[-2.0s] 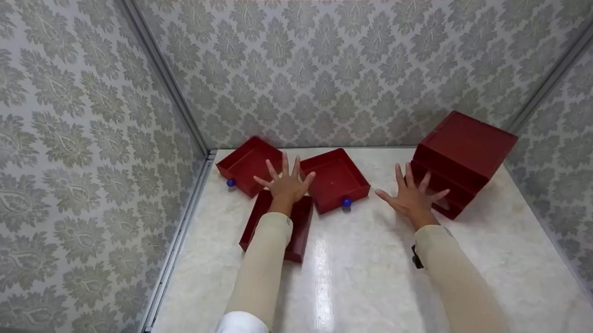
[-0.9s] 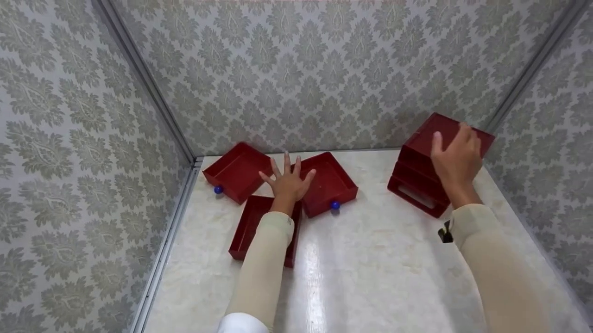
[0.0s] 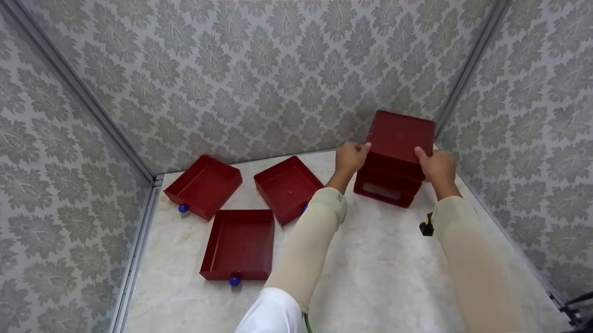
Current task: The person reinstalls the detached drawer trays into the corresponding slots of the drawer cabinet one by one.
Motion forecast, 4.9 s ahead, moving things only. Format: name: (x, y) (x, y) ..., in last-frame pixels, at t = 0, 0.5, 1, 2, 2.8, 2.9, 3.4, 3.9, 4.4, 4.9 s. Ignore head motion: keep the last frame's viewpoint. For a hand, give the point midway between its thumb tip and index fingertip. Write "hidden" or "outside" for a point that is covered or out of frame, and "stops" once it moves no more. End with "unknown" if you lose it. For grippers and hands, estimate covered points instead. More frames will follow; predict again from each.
red drawer cabinet: (396, 157) (386, 156) stops
red drawer tray with blue knob: (289, 189) (289, 189) (289, 189) (291, 186) (320, 210) (330, 220) (384, 244) (397, 227) (394, 218) (391, 215)
left hand: (361, 150) (359, 160) (356, 161) (287, 212) (306, 235) (314, 246) (367, 270) (386, 254) (383, 245) (381, 237)

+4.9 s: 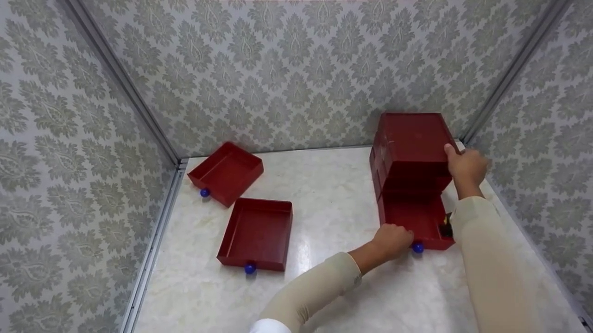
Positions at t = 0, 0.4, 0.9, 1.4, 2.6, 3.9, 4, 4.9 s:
red drawer tray with blue knob: (414, 219) (414, 219) (414, 218) (412, 212) (409, 196) stops
left hand: (401, 241) (420, 276) (418, 271) (415, 249) (384, 216) (279, 196) (254, 195) (226, 226)

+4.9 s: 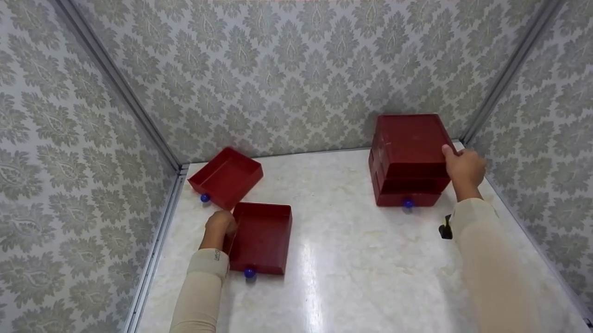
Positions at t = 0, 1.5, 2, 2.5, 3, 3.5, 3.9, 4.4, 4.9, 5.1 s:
red drawer tray with blue knob: (258, 238) (378, 242) (419, 237) (422, 219) (422, 214) (420, 215) stops
left hand: (226, 231) (334, 227) (374, 226) (384, 219) (385, 212) (383, 208) (385, 205) (418, 238) unknown

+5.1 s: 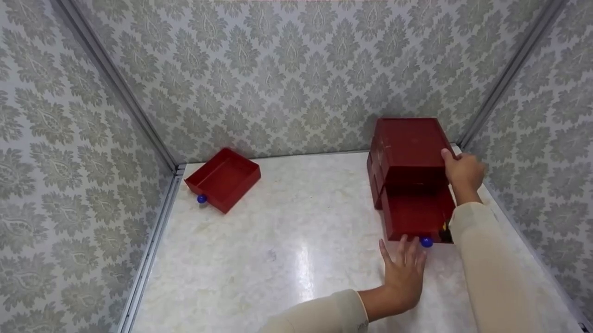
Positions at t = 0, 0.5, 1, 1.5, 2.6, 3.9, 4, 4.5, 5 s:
red drawer tray with blue knob: (417, 214) (417, 204) (413, 189) stops
red drawer tray with blue knob: (223, 179) (223, 179) (223, 179) (223, 179) (223, 179) (245, 183) (252, 184) (292, 189) (325, 204)
left hand: (418, 265) (410, 240) (391, 213) (384, 208) (211, 203) (245, 205) (253, 205) (289, 218) (319, 235)

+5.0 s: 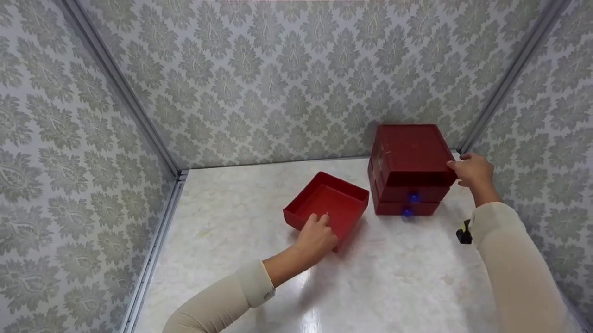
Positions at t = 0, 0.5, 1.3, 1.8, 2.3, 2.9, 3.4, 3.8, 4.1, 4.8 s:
red drawer tray with blue knob: (327, 209) (385, 234) (423, 225) (420, 217) (422, 213) (426, 210) (428, 204) stops
left hand: (321, 240) (377, 272) (430, 271) (435, 258) (437, 248) (435, 229) (436, 218) (445, 217) (445, 240) (436, 247)

